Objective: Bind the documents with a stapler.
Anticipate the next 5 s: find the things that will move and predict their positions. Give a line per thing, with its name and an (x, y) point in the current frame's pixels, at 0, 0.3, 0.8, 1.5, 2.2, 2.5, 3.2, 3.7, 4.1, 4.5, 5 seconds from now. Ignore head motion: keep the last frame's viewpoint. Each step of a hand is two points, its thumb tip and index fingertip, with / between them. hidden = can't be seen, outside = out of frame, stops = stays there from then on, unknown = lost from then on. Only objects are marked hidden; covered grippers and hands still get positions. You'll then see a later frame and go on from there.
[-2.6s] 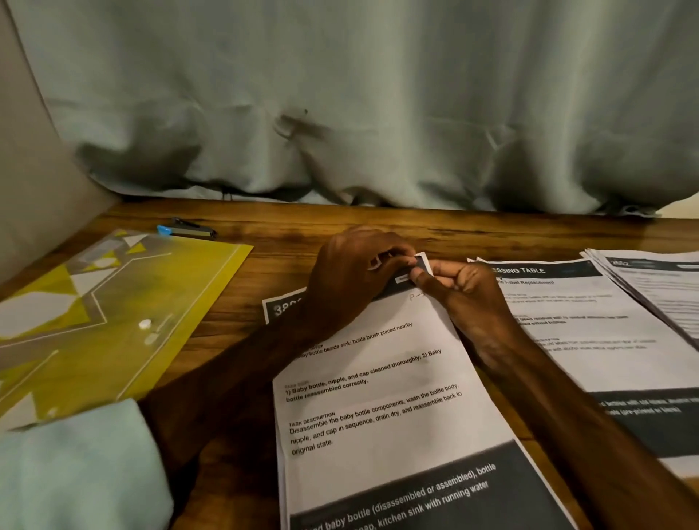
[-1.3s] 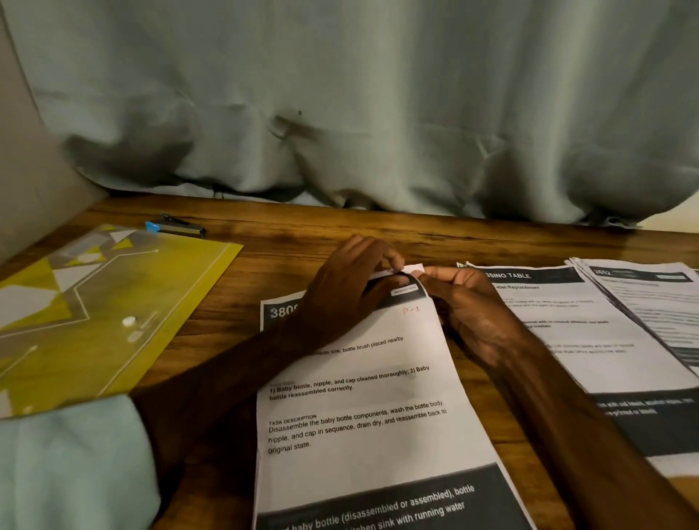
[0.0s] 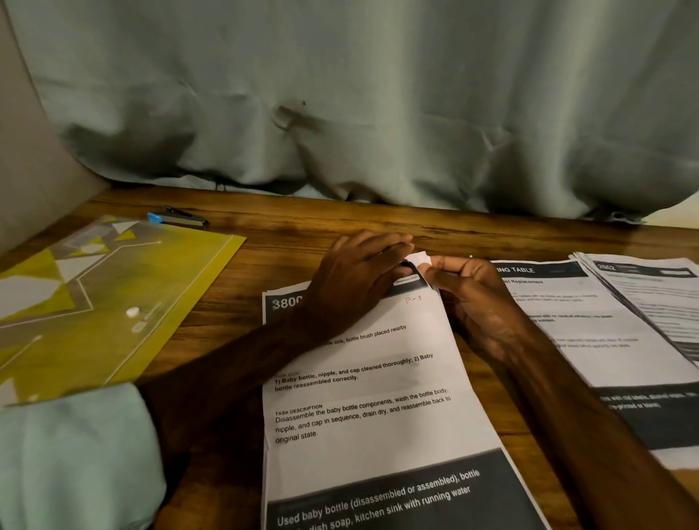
left hand: (403, 265)/(407, 243) (401, 266)/(405, 247) (403, 265)/(406, 248) (405, 272)/(402, 267) (400, 287)/(398, 280) (407, 274)/(402, 267) (414, 269)/(415, 255) (414, 270)/(418, 262) stops
right hand: (422, 269)/(408, 269) (425, 266)/(409, 269) (429, 265)/(411, 270) (420, 270)/(417, 256) (415, 277)/(420, 278) (422, 272)/(420, 267) (419, 289)/(426, 246) (418, 288)/(430, 263) stops

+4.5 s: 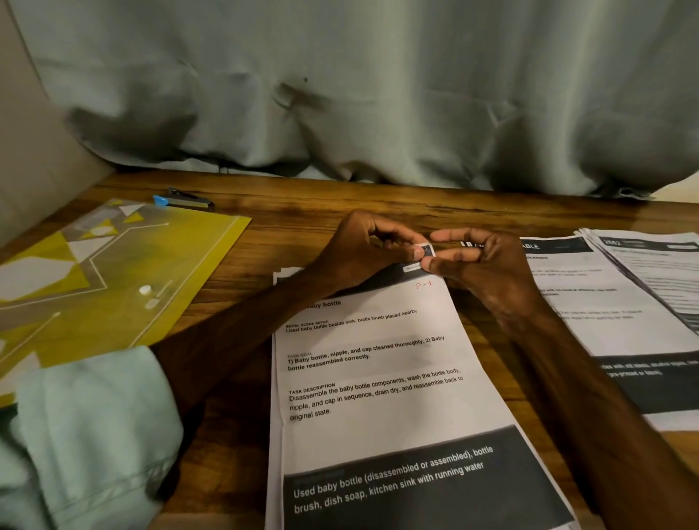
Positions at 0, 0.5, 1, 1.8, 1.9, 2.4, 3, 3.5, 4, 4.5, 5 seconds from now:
stack of printed sheets headed 3800: (381, 363) (381, 365) (381, 362) (368, 373) (368, 373) (370, 370) (379, 361) (379, 361) (380, 358) (380, 359) (379, 351)
left hand: (415, 253)/(420, 242) (415, 249)/(418, 238) (419, 244)/(422, 239) (396, 272)/(410, 260) (395, 272)/(409, 260) (398, 266)/(407, 254) (413, 251)/(413, 240) (412, 255)/(415, 241) (410, 252)/(409, 236) (412, 251)/(410, 233) (402, 257)/(408, 250)
right hand: (425, 264)/(432, 238) (423, 265)/(432, 238) (424, 263)/(431, 241) (420, 276)/(416, 263) (423, 273)/(422, 265) (431, 266)/(432, 262) (436, 249)/(425, 247) (432, 255)/(425, 248) (432, 253)/(427, 245) (427, 250)/(422, 244) (441, 247)/(430, 246)

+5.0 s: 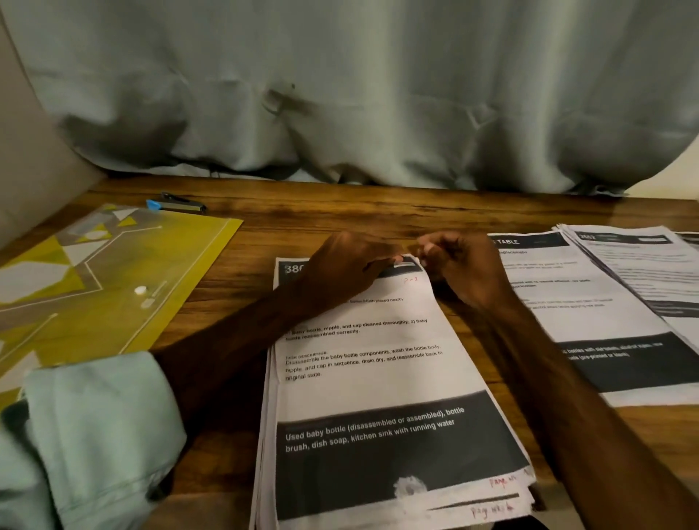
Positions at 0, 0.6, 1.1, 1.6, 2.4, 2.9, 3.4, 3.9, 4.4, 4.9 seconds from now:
right hand: (426, 244)/(416, 243) (412, 269)/(412, 261) (415, 256)/(415, 256) (414, 248)/(412, 239) (409, 254)/(406, 237) (407, 248)/(406, 238) (423, 235)/(418, 241) (408, 270)/(407, 263) (410, 263)/(411, 259) (410, 253)/(410, 248)

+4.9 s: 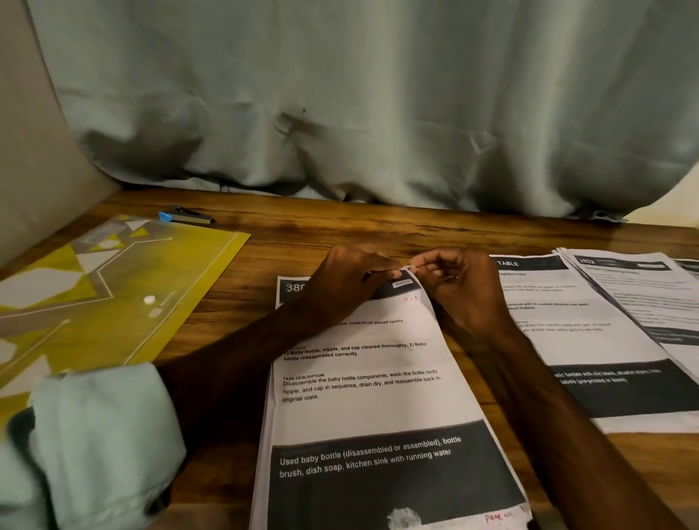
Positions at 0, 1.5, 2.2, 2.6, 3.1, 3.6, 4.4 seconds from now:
right hand: (411, 272)/(411, 267) (408, 270)/(408, 256) (426, 252)/(419, 250) (408, 291)/(410, 288) (416, 283)/(413, 271) (415, 269)/(414, 257) (422, 265)/(424, 251)

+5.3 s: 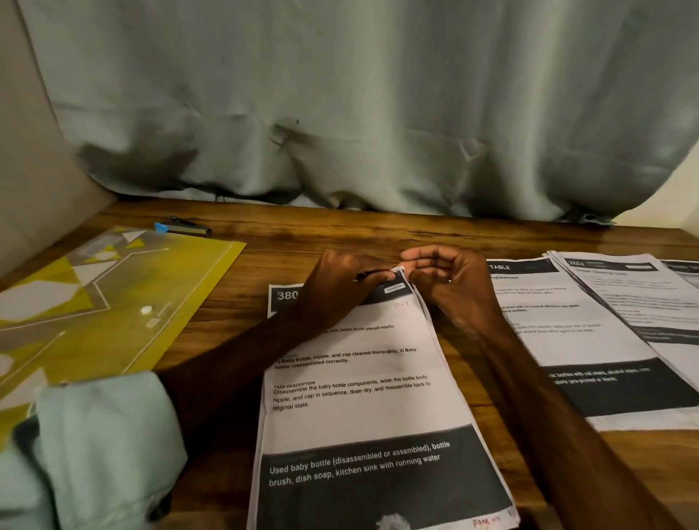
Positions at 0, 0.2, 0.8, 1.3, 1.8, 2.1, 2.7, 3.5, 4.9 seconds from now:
stack of printed sheets headed 3800: (354, 369) (354, 369) (355, 369) (350, 378) (350, 372) (351, 371) (352, 369) (353, 368) (368, 362)
left hand: (388, 273)/(390, 263) (388, 272)/(389, 261) (389, 273)/(387, 263) (377, 293)/(384, 282) (382, 281)/(386, 271) (386, 278)/(389, 267) (384, 277)/(388, 262) (387, 269)/(393, 258) (380, 251)/(381, 242)
right hand: (406, 272)/(406, 257) (405, 270)/(405, 257) (407, 268)/(409, 257) (419, 270)/(418, 260) (404, 271)/(404, 259) (403, 272)/(402, 259) (397, 277)/(400, 260) (402, 270)/(403, 262) (392, 271)/(384, 275)

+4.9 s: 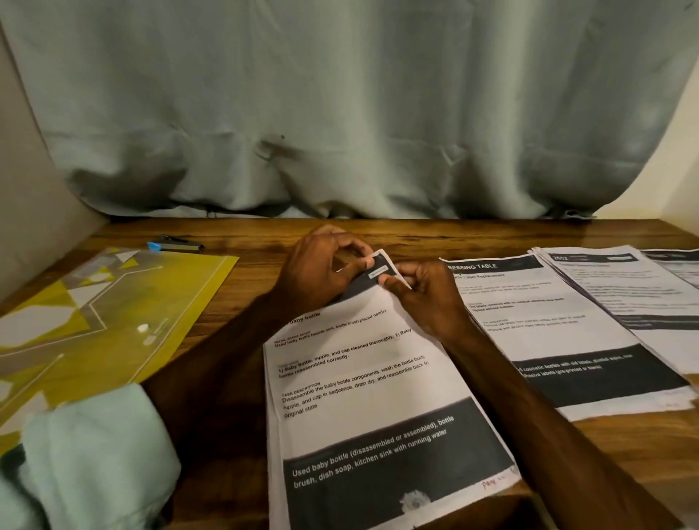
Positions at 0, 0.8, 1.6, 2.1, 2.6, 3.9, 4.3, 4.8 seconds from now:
stack of printed sheets headed 3800: (363, 366) (301, 363) (302, 360) (302, 358) (294, 314) (333, 245) (335, 256) (340, 244)
small blue and silver stapler: (176, 246) (176, 246) (174, 244) (237, 216) (447, 260) (500, 263) (499, 264) (483, 146)
left hand: (368, 257)/(369, 249) (280, 268)/(277, 281) unknown
right hand: (381, 276)/(374, 280) (295, 237)/(294, 229) (182, 246)/(185, 236) (240, 224)/(240, 228) (420, 239)/(432, 250) (444, 254)/(464, 257) (449, 254)/(463, 247) (412, 152)/(439, 132)

